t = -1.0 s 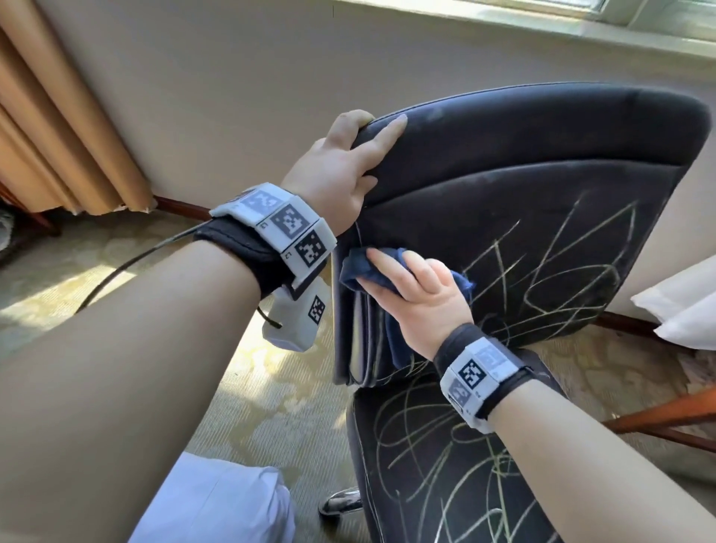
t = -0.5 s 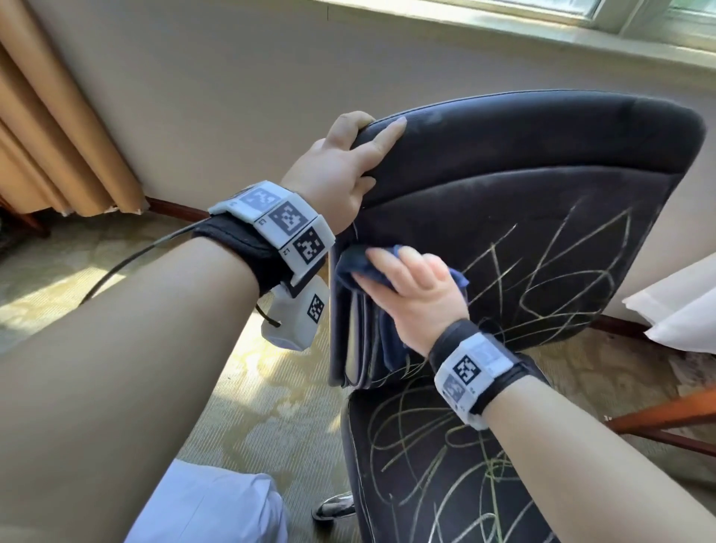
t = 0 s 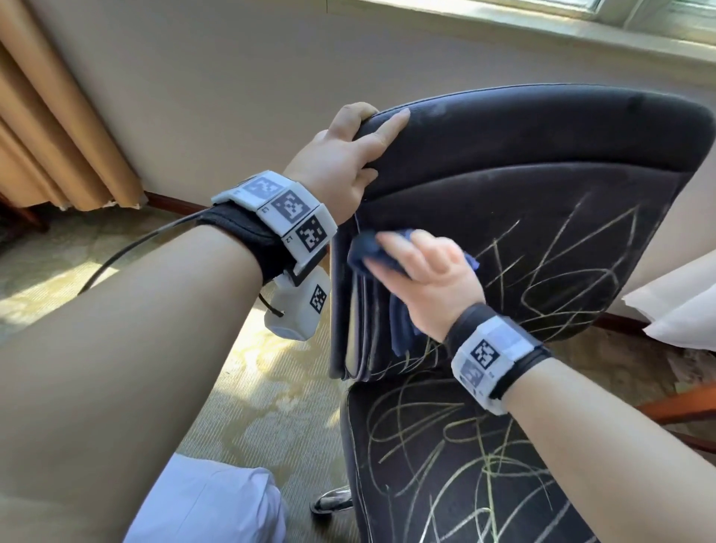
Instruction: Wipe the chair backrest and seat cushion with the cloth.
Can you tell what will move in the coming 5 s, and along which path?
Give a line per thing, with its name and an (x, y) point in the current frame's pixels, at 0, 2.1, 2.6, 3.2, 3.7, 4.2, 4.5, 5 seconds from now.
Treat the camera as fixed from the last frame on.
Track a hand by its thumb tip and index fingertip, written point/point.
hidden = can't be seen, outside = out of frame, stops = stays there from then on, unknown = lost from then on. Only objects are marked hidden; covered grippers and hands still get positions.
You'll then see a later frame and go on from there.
blue cloth: (386, 274) (535, 203) (467, 193) (522, 197) (525, 195) (550, 204) (706, 232) (644, 243)
left hand: (365, 168)/(396, 110) (374, 160)/(407, 100) (378, 161)/(409, 105) (386, 157)/(418, 103) (506, 131)/(519, 70) (531, 130)/(543, 67) (551, 143)/(544, 78) (562, 143)/(544, 76)
right hand: (400, 274)/(368, 248) (539, 200)/(571, 156) (472, 202)/(476, 161) (535, 195)/(524, 165) (538, 194)/(531, 164) (564, 209)/(559, 172) outside (653, 249)/(668, 213)

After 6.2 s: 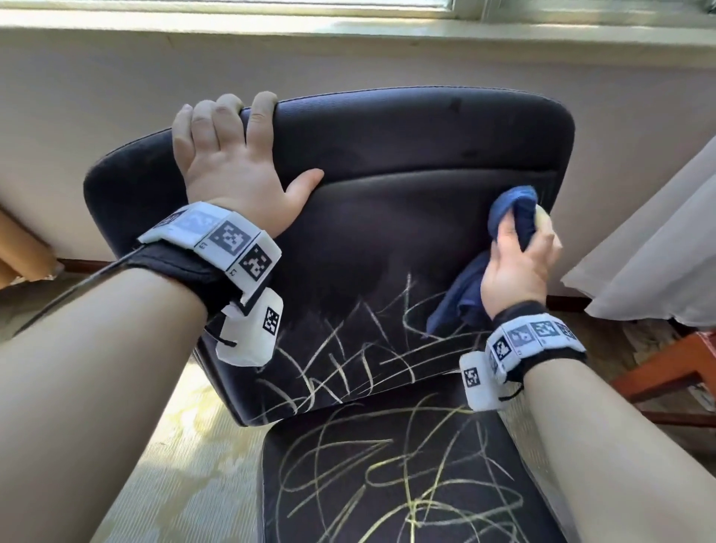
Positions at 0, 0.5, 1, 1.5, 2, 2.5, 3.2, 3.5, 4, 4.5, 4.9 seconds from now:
blue cloth: (492, 246) (498, 233) (529, 221) (522, 221) (537, 208) (537, 230) (516, 236) (511, 302) (506, 294) (510, 232) (459, 221)
left hand: (314, 167)/(263, 95) (345, 163)/(302, 84) (484, 186)/(510, 93) (478, 207)/(511, 104) (480, 205)/(512, 105) (475, 205)/(502, 104) (472, 203)/(496, 103) (472, 202)/(496, 103) (472, 202)/(499, 105) (370, 264)/(389, 199) (296, 289)/(288, 216)
right hand: (497, 246)/(502, 212) (511, 228)/(520, 191) (543, 212)/(546, 172) (533, 223)/(530, 194) (552, 210)/(542, 177) (549, 236)/(541, 202) (525, 237)/(520, 207) (521, 316)/(512, 290) (516, 302)/(509, 280) (506, 259)/(500, 229) (451, 259)/(449, 215)

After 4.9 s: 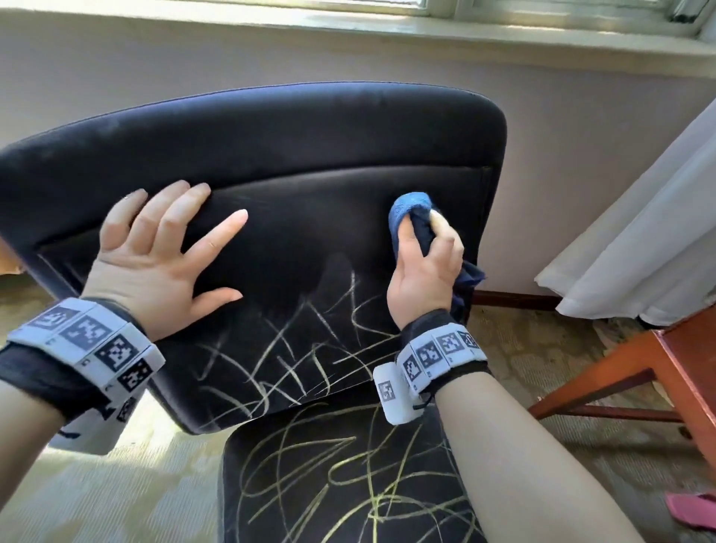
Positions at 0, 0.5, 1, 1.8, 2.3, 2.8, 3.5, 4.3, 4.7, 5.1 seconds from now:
blue cloth: (411, 218) (260, 286) (229, 359) (170, 332) (160, 358) (223, 340) (272, 312) (293, 327) (308, 326) (441, 316)
left hand: (241, 285)/(232, 210) (154, 306)/(101, 227) (151, 355)/(82, 292) (127, 349)/(95, 292) (131, 333)/(102, 281) (154, 339)/(114, 287) (222, 347)/(148, 310) (232, 380)/(235, 345) (244, 382)/(242, 337) (283, 362)/(284, 312)
right hand: (404, 256)/(400, 212) (265, 323)/(240, 286) (234, 379)/(208, 364) (188, 340)/(142, 330) (181, 367)/(142, 353) (228, 337)/(204, 323) (262, 333)/(266, 298) (287, 349)/(293, 319) (314, 340)/(303, 321) (429, 329)/(443, 302)

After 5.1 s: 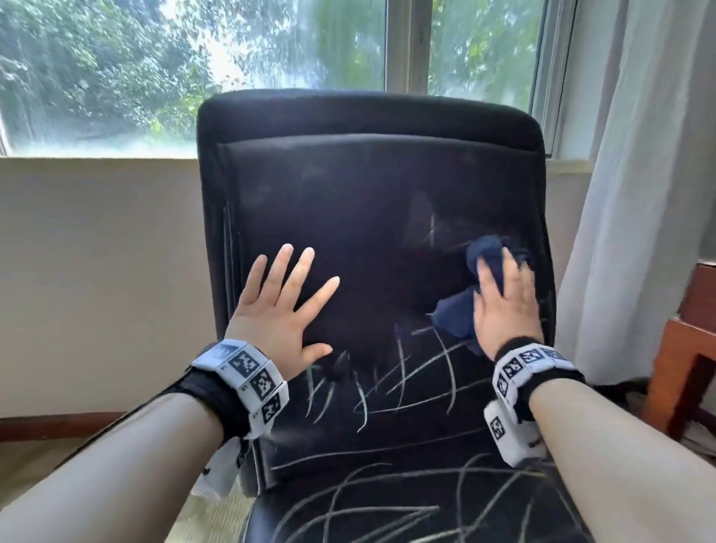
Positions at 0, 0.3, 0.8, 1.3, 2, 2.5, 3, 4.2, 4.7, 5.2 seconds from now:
blue cloth: (479, 274) (387, 229) (438, 234) (494, 268) (575, 301) (576, 346) (540, 382) (515, 324) (299, 288) (317, 342)
left hand: (318, 361)/(322, 285) (378, 332)/(365, 253) (397, 325)/(379, 254) (439, 368)/(463, 301) (422, 374)/(454, 309) (425, 376)/(454, 307) (427, 377)/(453, 308) (367, 399)/(389, 347) (279, 457)/(295, 393) (265, 461)/(275, 402)
right hand: (472, 289)/(476, 264) (399, 240)/(384, 218) (449, 249)/(435, 227) (508, 290)/(494, 257) (564, 309)/(587, 278) (567, 344)/(599, 321) (550, 370)/(593, 374) (488, 355)/(484, 310) (308, 328)/(289, 288) (340, 397)/(293, 364)

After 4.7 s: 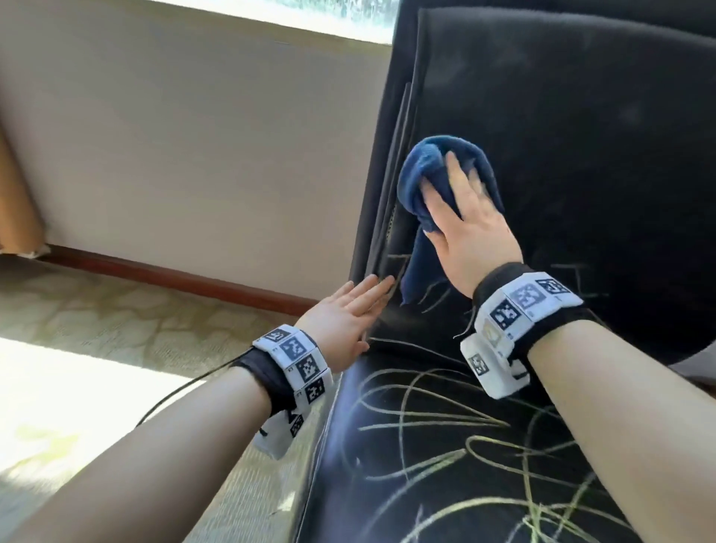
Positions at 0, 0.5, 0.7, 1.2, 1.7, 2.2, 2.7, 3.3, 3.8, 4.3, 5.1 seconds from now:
blue cloth: (431, 185) (422, 247) (421, 266) (439, 319) (421, 314) (377, 274) (376, 287) (465, 283) (457, 248) (557, 214) (558, 309)
left hand: (370, 339)/(393, 289) (352, 340)/(368, 293) (351, 339)/(362, 288) (358, 334)/(365, 287) (342, 320)/(357, 273) (370, 386)/(366, 348) (373, 384)/(379, 352) (397, 419)/(416, 389) (399, 421)/(420, 387) (465, 460)/(483, 410) (509, 358)/(516, 340)
right hand: (429, 229)/(420, 182) (430, 305)/(394, 263) (444, 323)/(395, 293) (440, 354)/(411, 337) (417, 362)/(402, 357) (377, 317)/(397, 315) (377, 328)/(394, 323) (468, 323)/(446, 283) (449, 297)/(443, 267) (540, 263)/(527, 233) (562, 364)/(540, 335)

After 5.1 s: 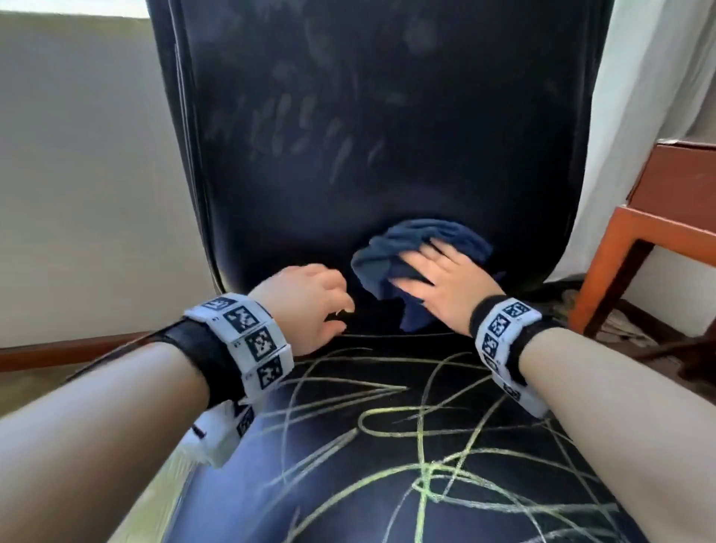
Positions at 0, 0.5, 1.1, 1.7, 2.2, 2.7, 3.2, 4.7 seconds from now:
blue cloth: (412, 255) (426, 206) (466, 184) (405, 226) (413, 157) (436, 260) (467, 282) (498, 309)
left hand: (359, 323)/(370, 300) (326, 285)/(337, 191) (342, 278)/(358, 195) (332, 285)/(354, 201) (330, 281)/(354, 200) (334, 283)/(352, 197) (341, 285)/(352, 193) (460, 293)/(498, 214)
right hand: (429, 308)/(403, 286) (418, 265)/(403, 241) (467, 255)/(455, 241) (442, 223)/(410, 217) (391, 214)/(402, 151) (444, 272)/(423, 264) (485, 294)/(465, 282) (469, 323)/(470, 330)

